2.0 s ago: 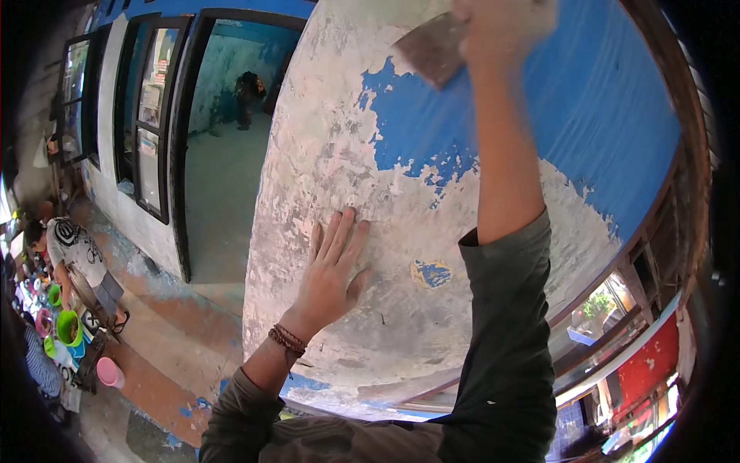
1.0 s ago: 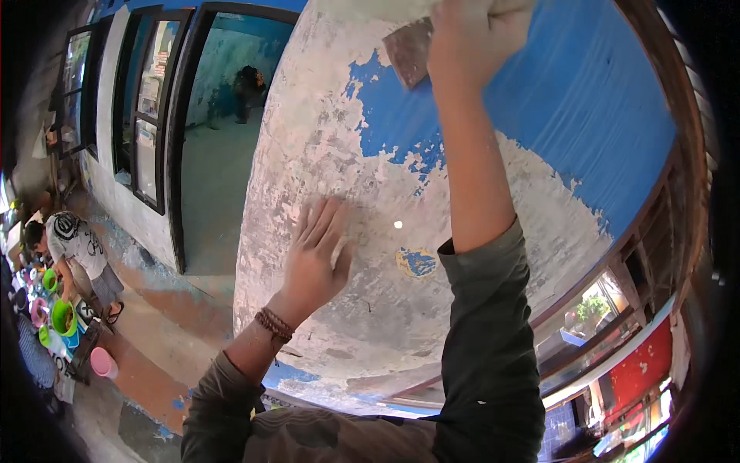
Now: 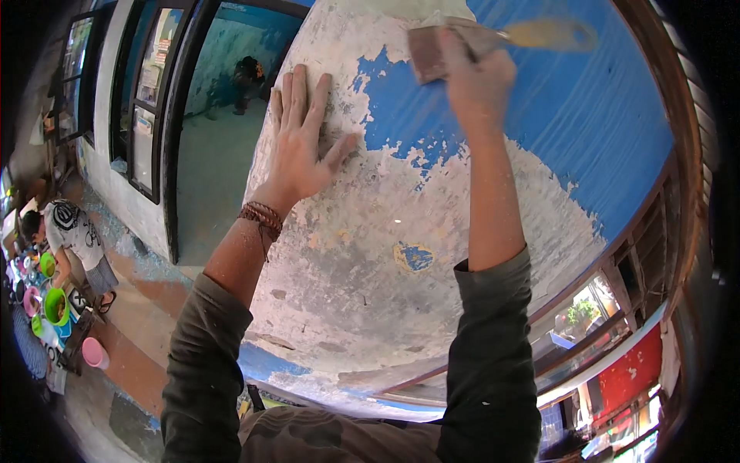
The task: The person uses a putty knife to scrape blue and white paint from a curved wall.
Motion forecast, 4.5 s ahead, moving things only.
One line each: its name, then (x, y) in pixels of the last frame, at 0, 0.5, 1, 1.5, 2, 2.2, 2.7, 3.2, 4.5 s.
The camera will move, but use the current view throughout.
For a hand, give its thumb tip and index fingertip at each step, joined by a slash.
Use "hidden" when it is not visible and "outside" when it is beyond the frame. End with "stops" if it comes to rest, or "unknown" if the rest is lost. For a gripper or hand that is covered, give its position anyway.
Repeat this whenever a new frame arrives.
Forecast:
putty knife with yellowish handle: (486, 42) (495, 58) (497, 52) (466, 11) (443, 15) (449, 1) (431, 9) (415, 37) (450, 22)
right hand: (418, 36)/(430, 38) (435, 44)/(436, 40) (431, 38)/(435, 38) (424, 15)/(440, 15) (406, 20)/(430, 10) (403, 6)/(426, 0) (389, 27)/(416, 17) (385, 41)/(410, 40) (398, 32)/(421, 29)

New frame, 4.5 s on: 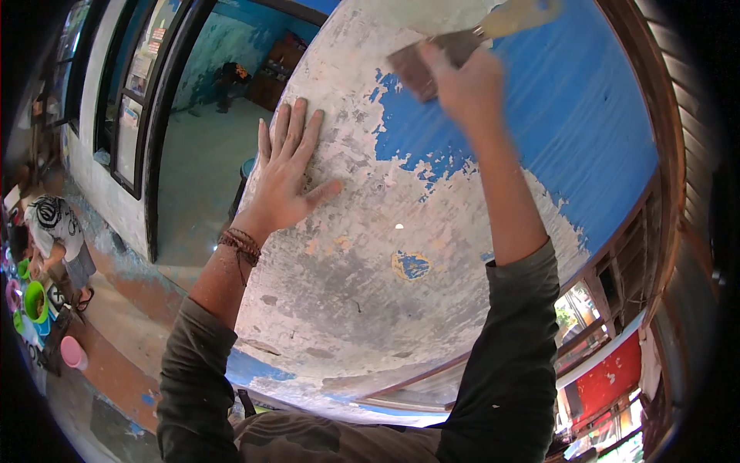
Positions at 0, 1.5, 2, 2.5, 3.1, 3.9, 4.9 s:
putty knife with yellowish handle: (465, 42) (423, 71) (428, 59) (419, 80) (476, 49) stops
right hand: (415, 45)/(434, 45) (414, 57)/(430, 63) (397, 55)/(420, 63) (392, 78)/(414, 84) (424, 45)/(434, 54) (445, 42)/(457, 49) (425, 62)/(439, 68)

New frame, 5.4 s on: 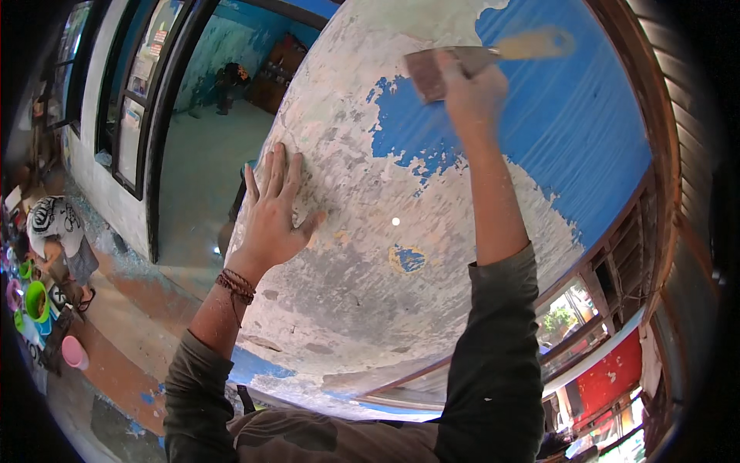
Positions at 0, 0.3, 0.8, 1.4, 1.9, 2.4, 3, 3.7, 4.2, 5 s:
putty knife with yellowish handle: (478, 58) (482, 64) (463, 93) (315, 282) (332, 181) (323, 172) (339, 166) (338, 162) (338, 149) (343, 141)
right hand: (421, 58)/(433, 74) (438, 50)/(448, 63) (410, 96)/(415, 102) (299, 274)/(302, 243) (320, 266)/(320, 249) (358, 213)/(360, 182) (329, 159)/(332, 135) (329, 143)/(335, 119) (330, 130)/(333, 108) (336, 117)/(340, 99)

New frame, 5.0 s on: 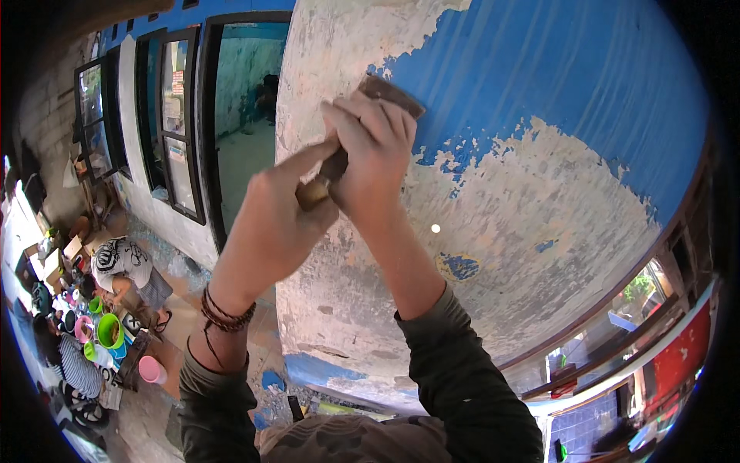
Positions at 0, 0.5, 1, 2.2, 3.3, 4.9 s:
putty knife with yellowish handle: (345, 153) (347, 165) (345, 139) (349, 180) (352, 154) (367, 167)
left hand: (320, 201)/(328, 146) (326, 207)/(334, 153) (322, 194)/(328, 140) (326, 224)/(333, 169) (324, 211)/(334, 154) (350, 206)/(352, 150)
right hand: (332, 127)/(326, 107) (341, 136)/(333, 112) (337, 126)/(326, 100) (338, 156)/(329, 132) (340, 137)/(337, 110) (359, 127)/(355, 101)

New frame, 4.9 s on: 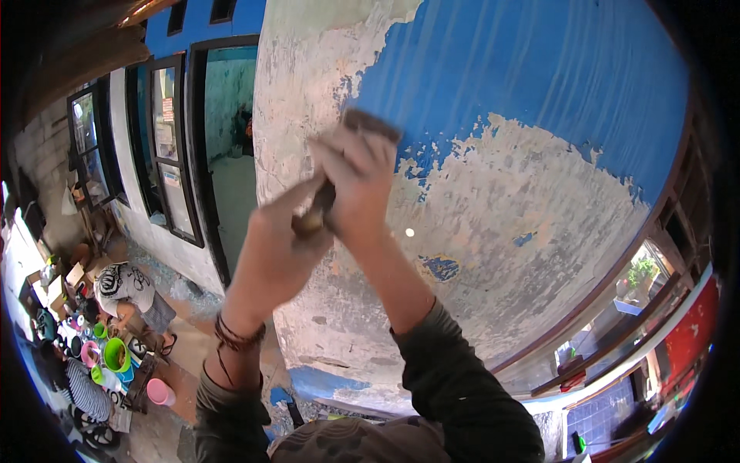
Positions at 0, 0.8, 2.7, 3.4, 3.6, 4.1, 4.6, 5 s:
putty knife with yellowish handle: (335, 181) (351, 328) (412, 42) (451, 7) (388, 51) (384, 56) outside outside
left hand: (322, 218)/(322, 167) (312, 338)/(300, 318) (358, 180)/(323, 135) (362, 184)/(324, 137) (355, 189)/(317, 143) (354, 189)/(317, 142) (376, 194)/(355, 143) (364, 191)/(351, 146)
right hand: (327, 144)/(319, 121) (331, 350)/(326, 342) outside outside outside outside unknown

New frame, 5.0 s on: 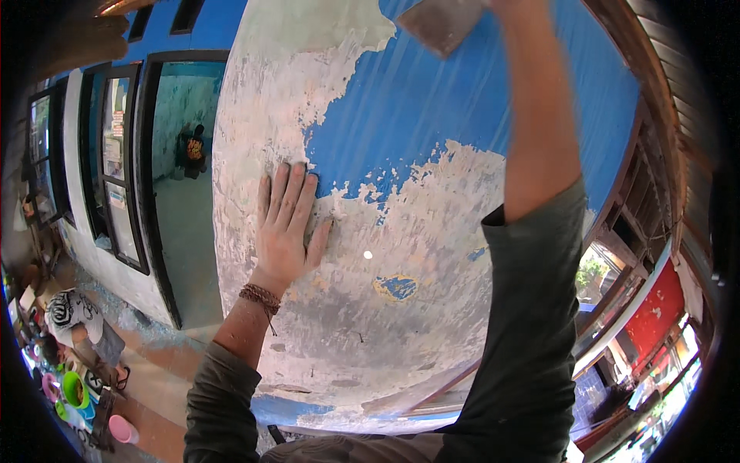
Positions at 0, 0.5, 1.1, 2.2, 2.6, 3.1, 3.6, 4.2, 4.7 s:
putty knife with yellowish handle: (472, 5) outside outside outside (406, 226) (346, 344) (370, 284) (373, 269) (370, 236)
left hand: (321, 215)/(308, 170) (316, 218)/(305, 174) (313, 222)/(303, 178) (310, 220)/(298, 177) (292, 244)/(287, 218) (298, 314)/(304, 317) (389, 305)/(383, 255) (387, 271)/(384, 266) (386, 240)/(384, 233)

